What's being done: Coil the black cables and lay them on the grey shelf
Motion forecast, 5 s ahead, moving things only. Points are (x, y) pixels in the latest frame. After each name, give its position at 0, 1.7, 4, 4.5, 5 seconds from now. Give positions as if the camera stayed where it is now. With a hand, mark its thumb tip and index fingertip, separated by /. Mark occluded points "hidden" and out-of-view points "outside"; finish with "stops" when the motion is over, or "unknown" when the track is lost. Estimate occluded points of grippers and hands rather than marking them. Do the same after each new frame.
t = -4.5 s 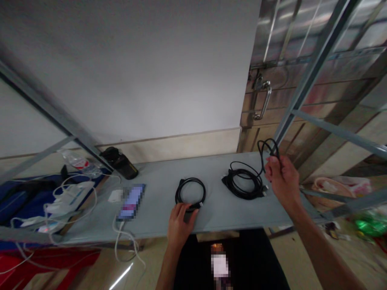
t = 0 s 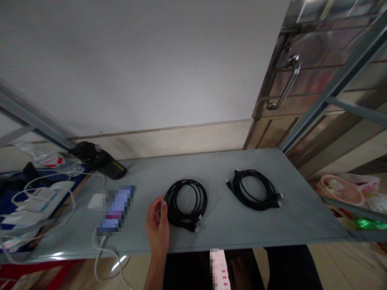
black cable: (255, 190) (255, 190) (272, 223) (233, 245) (238, 236)
left hand: (165, 202)/(162, 198) (178, 213)/(178, 211) (246, 260)/(250, 237) (137, 283)/(158, 250) (71, 283)/(101, 255)

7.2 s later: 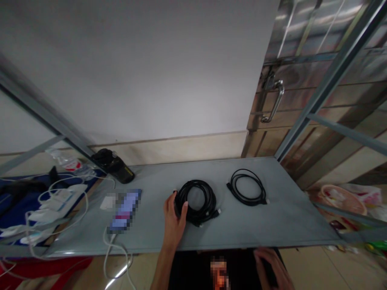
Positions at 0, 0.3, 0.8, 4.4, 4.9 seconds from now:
thin black cable: (247, 188) (247, 188) (248, 189) (232, 229) (226, 233)
left hand: (185, 203)/(177, 192) (181, 203)/(176, 194) (180, 203)/(177, 195) (202, 241)/(207, 229) (210, 248)/(214, 236)

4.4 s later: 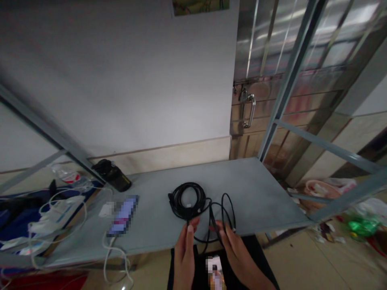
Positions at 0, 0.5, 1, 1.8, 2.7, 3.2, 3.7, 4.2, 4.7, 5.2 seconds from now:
coiled black cable bundle: (188, 201) (188, 201) (188, 201) (188, 201) (191, 199) (196, 197) (199, 195) (199, 193) (205, 189) (206, 189)
thin black cable: (218, 219) (212, 222) (216, 216) (194, 196) (194, 197) hidden hidden hidden hidden hidden
left hand: (191, 228)/(197, 221) (198, 234)/(203, 227) (187, 218)/(186, 229) (182, 208)/(180, 207) (185, 203)/(175, 196) (187, 197)/(182, 187) unknown

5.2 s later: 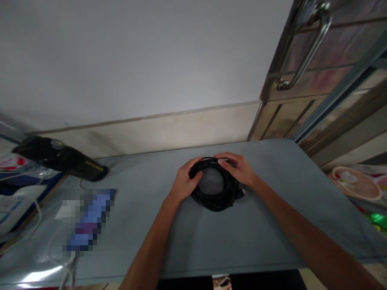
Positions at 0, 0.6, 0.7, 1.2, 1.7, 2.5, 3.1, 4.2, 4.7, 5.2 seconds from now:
left hand: (201, 171)/(203, 158) (202, 172)/(201, 160) (201, 171)/(201, 161) (202, 168)/(201, 162) (176, 156)/(180, 158) (147, 159)/(151, 166) (154, 156)/(158, 165) stops
right hand: (218, 162)/(214, 159) (226, 157)/(217, 161) (228, 155)/(219, 161) (234, 151)/(223, 161) (263, 140)/(256, 158) (267, 139)/(261, 157) (263, 140)/(260, 158) stops

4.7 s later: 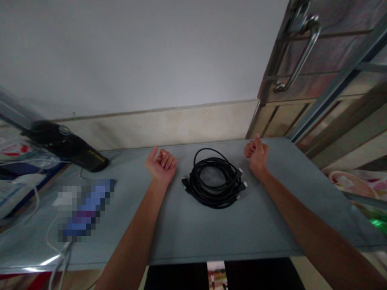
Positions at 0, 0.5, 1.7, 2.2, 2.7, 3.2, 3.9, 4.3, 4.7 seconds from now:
coiled black cable bundle: (213, 182) (213, 182) (213, 182) (213, 181) (245, 177) stops
left hand: (157, 146)/(161, 155) (157, 146)/(161, 155) (157, 146)/(162, 155) (163, 146)/(169, 161) (164, 208)/(166, 221) (148, 210)/(155, 221) (148, 207)/(154, 217) (144, 211)/(150, 221) (145, 208)/(151, 223)

